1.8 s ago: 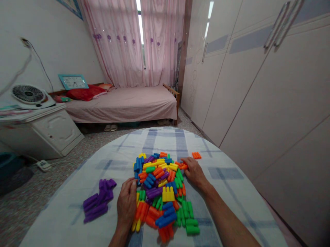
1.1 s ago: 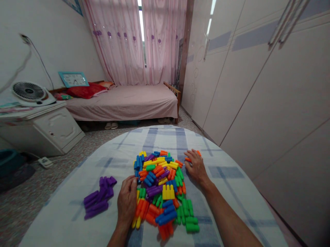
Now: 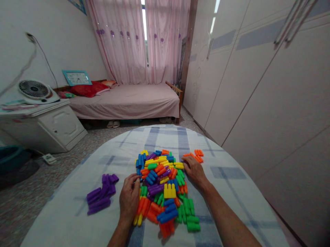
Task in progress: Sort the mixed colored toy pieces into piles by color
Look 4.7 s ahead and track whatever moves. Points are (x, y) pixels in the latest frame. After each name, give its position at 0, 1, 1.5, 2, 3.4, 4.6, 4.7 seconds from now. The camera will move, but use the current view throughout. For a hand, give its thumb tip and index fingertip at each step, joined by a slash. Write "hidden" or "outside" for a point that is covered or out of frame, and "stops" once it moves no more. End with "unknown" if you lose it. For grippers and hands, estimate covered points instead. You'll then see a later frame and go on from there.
orange toy piece: (166, 152) (164, 152) (164, 153) (194, 146) (193, 150) stops
right hand: (185, 164)/(181, 160) (166, 155)/(165, 150) (167, 155)/(165, 151) (194, 150)/(195, 145) (194, 155)/(195, 150) (177, 174)/(175, 171) (178, 173)/(176, 170)

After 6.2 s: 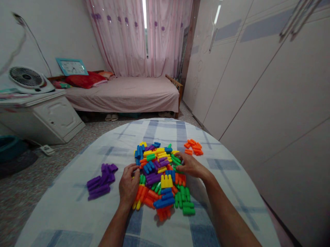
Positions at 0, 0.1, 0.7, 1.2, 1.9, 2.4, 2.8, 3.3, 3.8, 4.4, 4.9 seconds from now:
orange three-prong toy piece: (180, 179) (180, 179) (181, 181) (185, 162) (187, 149) (188, 151) hidden hidden hidden hidden hidden
orange toy piece: hidden hidden (170, 167) (170, 167) (170, 167) (170, 165) (179, 159) (198, 147) hidden hidden hidden
right hand: (178, 168)/(173, 157) (178, 163)/(174, 152) (180, 180)/(175, 171) (188, 160)/(182, 154) (183, 155)/(180, 153) (169, 167)/(171, 167) (180, 157)/(181, 158) (196, 147)/(194, 144) (181, 156)/(178, 155) (193, 155)/(192, 156) (199, 168)/(198, 162)

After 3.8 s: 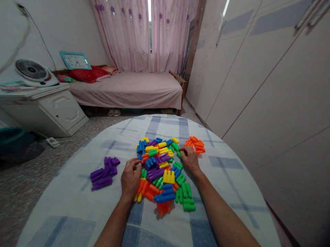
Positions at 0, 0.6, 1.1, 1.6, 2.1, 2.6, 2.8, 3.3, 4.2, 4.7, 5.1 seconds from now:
yellow three-prong toy piece: (138, 198) (138, 198) (138, 198) (138, 198) (138, 198) (138, 199) (139, 200) hidden hidden outside outside
yellow two-prong toy piece: hidden hidden hidden hidden hidden hidden hidden hidden hidden (128, 195) (160, 192)
yellow three-prong toy piece: hidden hidden hidden hidden (135, 186) (137, 190) (137, 189) (137, 188) (134, 186) (140, 186) (168, 186)
green three-prong toy piece: (144, 174) (144, 174) (144, 174) (144, 174) (144, 174) (144, 174) (144, 174) (144, 174) (142, 174) (152, 177) (178, 178)
left hand: (140, 164)/(142, 162) (140, 163)/(142, 162) (138, 164)/(141, 163) (137, 169)/(140, 168) (135, 191)/(138, 180) (142, 191)/(143, 183) (141, 196)/(146, 181) (126, 196)/(131, 186) (137, 192)/(136, 178) (132, 189)/(133, 183) (160, 185)/(161, 188)
right hand: (182, 152)/(179, 151) (195, 152)/(194, 153) (200, 165)/(200, 159) (202, 170)/(198, 166) (202, 170)/(198, 168) (202, 174)/(197, 170) (202, 174)/(197, 170) (203, 174)/(197, 170) (202, 174)/(198, 170) (195, 179)/(191, 171) (185, 189)/(181, 177)

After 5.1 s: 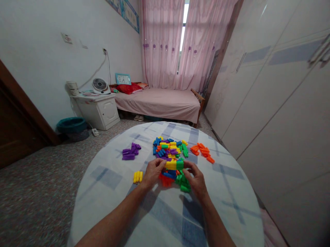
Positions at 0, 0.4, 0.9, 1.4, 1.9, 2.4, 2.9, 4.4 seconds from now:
yellow two-prong toy piece: (166, 165) (171, 164) (172, 165) (138, 167) stops
yellow three-prong toy piece: (172, 165) (174, 170) (188, 166) (189, 166) (189, 167) (181, 173) (173, 178) (129, 175)
green three-prong toy piece: (180, 164) (182, 169) (196, 166) (196, 167) (197, 167) (188, 171) (208, 169) (198, 175)
blue toy piece cluster: (170, 174) (170, 174) (170, 174) (170, 174) (170, 174) (178, 200) (187, 205) (187, 205)
left hand: (167, 161)/(166, 166) (169, 163)/(169, 168) (169, 165)/(168, 168) (136, 166)/(136, 166) (145, 166)/(147, 162) (186, 174)/(183, 177) (178, 177)/(176, 183) (155, 169)/(156, 163)
right hand: (183, 169)/(182, 163) (185, 168)/(184, 166) (198, 164)/(196, 163) unknown

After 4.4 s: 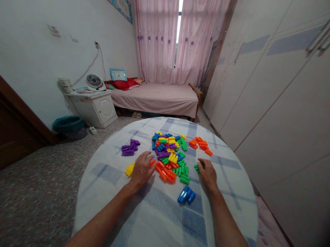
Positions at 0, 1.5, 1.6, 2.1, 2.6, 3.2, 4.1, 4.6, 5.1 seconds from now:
green three-prong toy piece: (197, 167) (197, 168) (198, 166) (198, 164) (202, 163) hidden hidden (200, 163) (200, 163)
left hand: (155, 164)/(155, 157) (161, 162)/(161, 155) (165, 161)/(163, 154) (161, 154)/(161, 150) (161, 153)/(162, 151) stops
right hand: (199, 163)/(198, 160) (199, 164)/(197, 160) (197, 164)/(196, 160) (199, 166)/(198, 159) (202, 163)/(202, 158) (195, 161)/(192, 157) (204, 159)/(206, 151) (204, 161)/(205, 154) (181, 171)/(179, 160)

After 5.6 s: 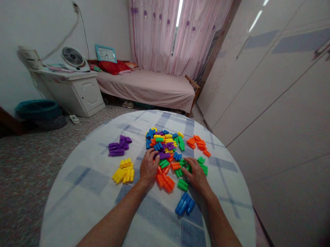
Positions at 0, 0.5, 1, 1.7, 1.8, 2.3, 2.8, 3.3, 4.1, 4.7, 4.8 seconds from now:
green toy piece: (188, 169) (202, 165) (203, 166) (208, 166) (208, 166) (208, 166) hidden hidden hidden hidden hidden
green two-prong toy piece: (183, 163) (183, 163) (183, 163) (181, 163) (182, 164) (182, 164) (189, 160) (205, 163) hidden hidden hidden
green three-prong toy piece: (179, 173) (179, 173) (179, 173) (179, 173) (179, 173) (179, 173) (179, 173) (179, 173) (180, 173) (187, 171) (189, 173)
right hand: (184, 168)/(183, 159) (200, 161)/(199, 154) (203, 161)/(204, 155) (181, 170)/(180, 160) (181, 170)/(181, 160) (182, 171)/(179, 163) (193, 163)/(190, 159) (207, 163)/(204, 159) (180, 174)/(177, 165) (191, 167)/(187, 162) (197, 164)/(194, 160)

